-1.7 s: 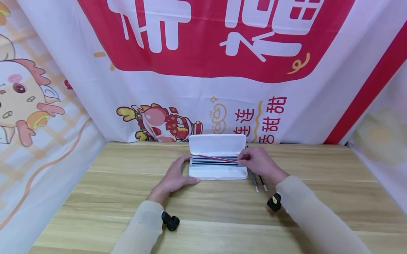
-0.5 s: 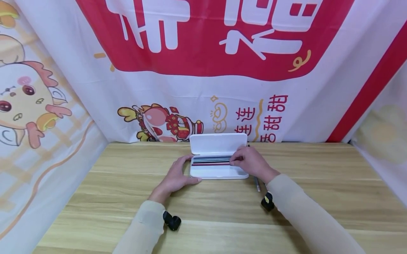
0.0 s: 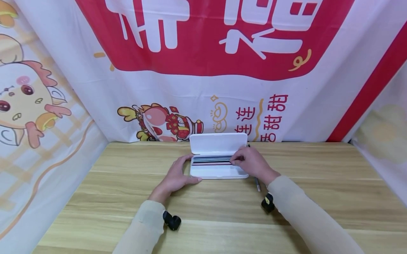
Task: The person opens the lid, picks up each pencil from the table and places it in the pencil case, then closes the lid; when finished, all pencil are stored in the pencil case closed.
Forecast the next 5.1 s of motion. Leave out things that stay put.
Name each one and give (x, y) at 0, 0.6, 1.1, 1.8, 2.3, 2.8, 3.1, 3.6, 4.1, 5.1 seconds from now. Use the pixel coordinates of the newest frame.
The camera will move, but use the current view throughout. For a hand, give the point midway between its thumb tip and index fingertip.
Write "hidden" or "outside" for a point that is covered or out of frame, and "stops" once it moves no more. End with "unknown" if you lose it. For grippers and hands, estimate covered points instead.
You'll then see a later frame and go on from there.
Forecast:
black pencil: (262, 176) (262, 176) (262, 176) (262, 176) (262, 176) (261, 167) (261, 168) (262, 167) (265, 167) (268, 163)
right hand: (229, 162) (237, 157) (251, 159) (260, 169) (262, 174) (262, 179) (262, 181) (264, 182) (265, 183) (267, 179)

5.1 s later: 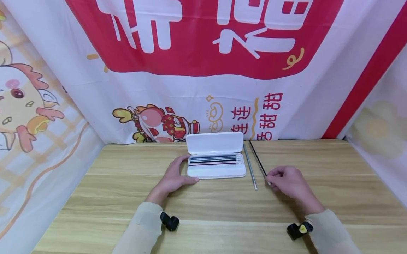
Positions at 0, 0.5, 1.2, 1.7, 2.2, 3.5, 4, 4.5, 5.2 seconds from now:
black pencil: (259, 162) (258, 150) (256, 146) (249, 144) (228, 149) (215, 159) (214, 160) (214, 160) hidden
right hand: (264, 178) (265, 169) (264, 166) (258, 165) (247, 162) (232, 160) (231, 160) (232, 159) (246, 160)

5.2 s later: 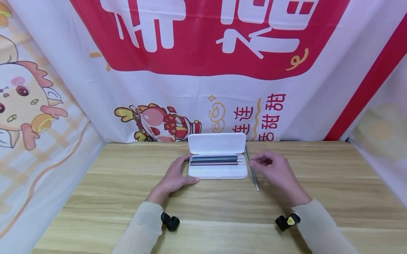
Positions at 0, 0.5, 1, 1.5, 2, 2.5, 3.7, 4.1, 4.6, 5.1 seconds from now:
teal pencil: (252, 168) (252, 168) (252, 168) (253, 168) (252, 168) (252, 168) (262, 142) (255, 142) (233, 143) (217, 154)
right hand: (248, 161) (254, 171) (253, 178) (252, 182) (255, 184) (257, 185) (262, 166) (261, 165) (249, 158) (236, 158)

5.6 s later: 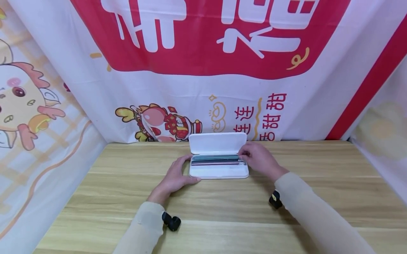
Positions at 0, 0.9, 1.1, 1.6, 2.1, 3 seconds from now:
right hand: (236, 157) (235, 156) (240, 150) (243, 142) (243, 144) unknown

